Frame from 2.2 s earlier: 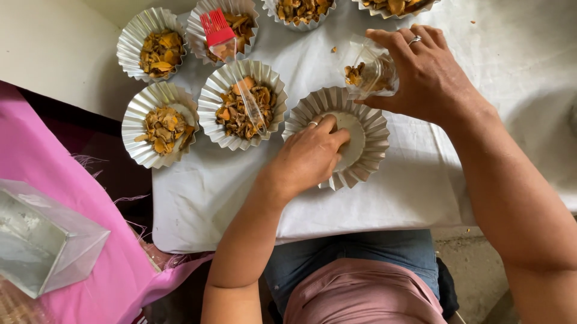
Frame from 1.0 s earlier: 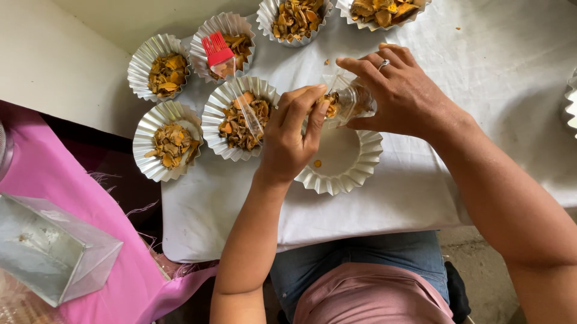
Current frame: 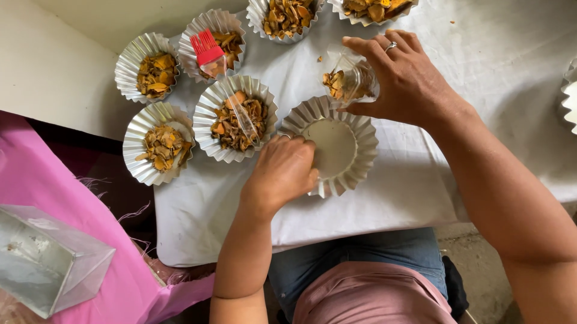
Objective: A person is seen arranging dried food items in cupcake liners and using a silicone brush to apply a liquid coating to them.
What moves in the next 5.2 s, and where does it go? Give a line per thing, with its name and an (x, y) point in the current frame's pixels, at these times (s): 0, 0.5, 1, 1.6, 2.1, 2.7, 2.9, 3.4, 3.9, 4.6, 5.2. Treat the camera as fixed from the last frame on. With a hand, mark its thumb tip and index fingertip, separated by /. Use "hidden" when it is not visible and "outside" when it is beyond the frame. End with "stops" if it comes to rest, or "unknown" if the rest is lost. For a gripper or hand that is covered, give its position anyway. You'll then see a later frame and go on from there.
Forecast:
clear plastic bag of dried slices: (350, 80) (345, 87) (341, 93) (347, 90) (343, 94) (343, 91) (344, 93) (350, 104) (349, 105) outside outside
left hand: (313, 168)/(305, 163) (303, 104)/(301, 107) (339, 127)/(319, 99) (352, 134)/(339, 100) (352, 133)/(337, 103) (348, 120)/(338, 108) (341, 116)/(341, 109) (341, 127)/(337, 99) (349, 126)/(349, 122) (336, 126)/(327, 86) (338, 124)/(332, 86)
right hand: (348, 111)/(349, 41) (344, 119)/(342, 49) (340, 121)/(340, 56) (347, 108)/(354, 62) (341, 101)/(350, 67) (338, 106)/(350, 64) (338, 127)/(345, 64) (358, 80)/(348, 80) (340, 89)/(338, 89) outside outside

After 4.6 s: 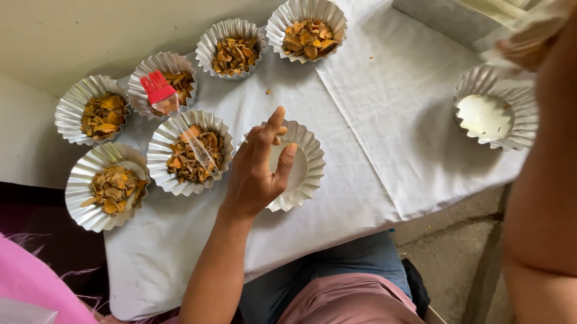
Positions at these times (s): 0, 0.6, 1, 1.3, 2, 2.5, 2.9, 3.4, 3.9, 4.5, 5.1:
red silicone brush with clear handle: (179, 120) (179, 120) (179, 120) (179, 120) (179, 120) (178, 121) (181, 117) (177, 115) (218, 115) (155, 143) (100, 159)
clear plastic bag of dried slices: (527, 45) (499, 87) (500, 95) (490, 83) (490, 83) hidden hidden hidden hidden hidden hidden
fluted metal baking cup: (281, 166) (281, 166) (281, 166) (281, 166) (281, 166) (281, 166) (292, 104) (291, 98) stops
left hand: (292, 147)/(279, 112) (293, 145)/(283, 113) (293, 145)/(284, 111) (288, 141)/(283, 112) (254, 137)/(257, 122) (206, 121)/(195, 109) (195, 130)/(173, 118) (187, 133)/(170, 117) (214, 137)/(216, 124) (181, 115)/(176, 91) (88, 134)/(97, 112)
right hand: (562, 10)/(546, 27) (522, 34)/(528, 53) (537, 57)/(517, 61) (467, 139)/(488, 97) (444, 133)/(461, 103) (308, 135)/(301, 113) (335, 86)/(339, 72) (326, 84)/(328, 76) (294, 102)/(293, 62) (199, 131)/(179, 88) (227, 181)/(235, 160)

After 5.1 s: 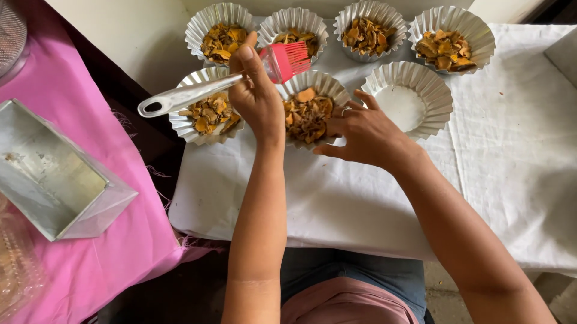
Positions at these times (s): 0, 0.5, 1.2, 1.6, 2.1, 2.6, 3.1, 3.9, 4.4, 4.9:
red silicone brush with clear handle: (227, 82) (219, 85) (270, 90) (277, 94) (272, 82) (269, 80) (270, 104) (265, 87) (260, 86) (269, 87)
large dried orange slice: (306, 95) (314, 94) (358, 81) (364, 73) (386, 98) (410, 124) stops
left hand: (246, 54)/(253, 38) (233, 55)/(233, 33) (297, 67)/(289, 39) (320, 76)/(329, 72) (311, 66)/(318, 64) (302, 62)/(309, 62) (301, 77)/(304, 60) (304, 63)/(312, 62) (299, 62)/(305, 62) (311, 67)/(319, 69)
right hand: (316, 152)/(328, 136) (321, 92)/(321, 96) (355, 88)/(354, 89) (359, 84)/(359, 79) (400, 93)/(408, 97) (323, 114)/(323, 113) (352, 83)/(350, 84) (380, 94)/(384, 93) (323, 123)/(328, 120) (349, 81)/(348, 86)

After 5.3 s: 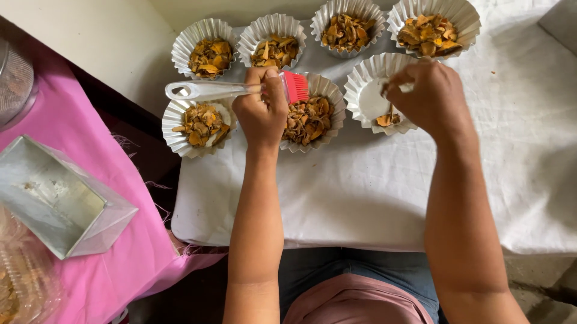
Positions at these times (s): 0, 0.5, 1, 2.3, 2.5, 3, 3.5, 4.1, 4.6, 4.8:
red silicone brush with clear handle: (239, 89) (238, 87) (249, 107) (245, 94) (245, 94) (246, 94) (245, 93) (244, 95) (263, 93) (269, 89)
left hand: (270, 74)/(278, 76) (266, 70)/(274, 73) (281, 79)/(290, 74) (274, 75)/(281, 73) (273, 74)/(281, 73) (274, 74)/(281, 72) (274, 74)/(281, 72) (272, 75)/(279, 72) (295, 84)/(301, 91) (293, 86)/(298, 91)
right hand: (384, 91)/(389, 82) (320, 122)/(327, 116) (326, 87)/(326, 90) (315, 136)/(321, 126) (319, 128)/(322, 123) (331, 124)/(338, 118) (323, 126)/(329, 121) (319, 117)/(320, 112) (326, 86)/(340, 78) (363, 77)/(370, 65)

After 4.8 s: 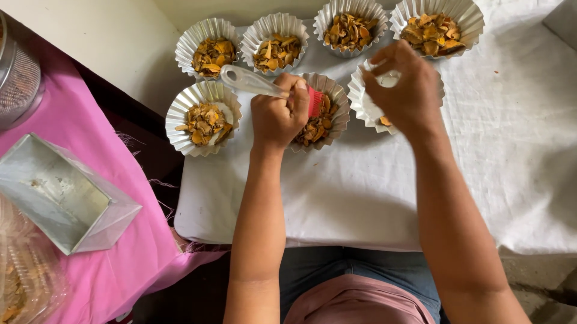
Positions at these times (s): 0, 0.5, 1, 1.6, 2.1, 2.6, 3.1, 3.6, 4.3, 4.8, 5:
red silicone brush with clear handle: (273, 89) (241, 98) (243, 98) (250, 100) (255, 100) (247, 96) (245, 96) (270, 104) (243, 95) (249, 93) (247, 97)
left hand: (297, 87)/(302, 91) (268, 76)/(277, 75) (271, 77)/(279, 75) (273, 77)/(281, 77) (285, 81)/(292, 79) (276, 76)/(284, 75) (274, 76)/(283, 76) (297, 81)/(306, 81) (268, 73)/(275, 72) (275, 74)/(281, 76) (273, 75)/(279, 74)
right hand: (366, 77)/(373, 66) (307, 137)/(315, 121) (314, 118)/(323, 123) (327, 86)/(326, 89) (367, 65)/(364, 67) (358, 93)/(358, 92) (318, 115)/(315, 116) (335, 81)/(330, 79) (326, 100)/(328, 83) (321, 112)/(322, 105) (324, 96)/(317, 91)

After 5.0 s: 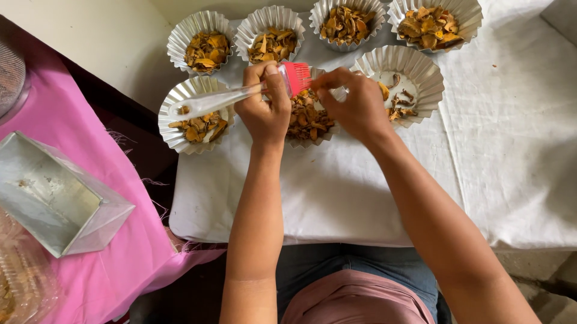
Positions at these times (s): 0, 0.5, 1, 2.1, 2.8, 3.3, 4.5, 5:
red silicone brush with clear handle: (243, 93) (261, 90) (248, 91) (249, 91) (266, 95) (261, 86) (255, 103) (241, 92)
left hand: (269, 70)/(276, 68) (290, 75)/(294, 79) (275, 70)/(282, 73) (276, 70)/(286, 74) (295, 76)/(301, 78) (286, 70)/(290, 74) (285, 77)/(293, 72) (264, 71)/(272, 69)
right hand: (322, 91)/(314, 86) (333, 74)/(329, 67) (384, 78)/(392, 74) (367, 149)/(365, 152) (346, 77)/(345, 71) (362, 85)/(372, 80) (331, 88)/(333, 87) (390, 77)/(390, 85)

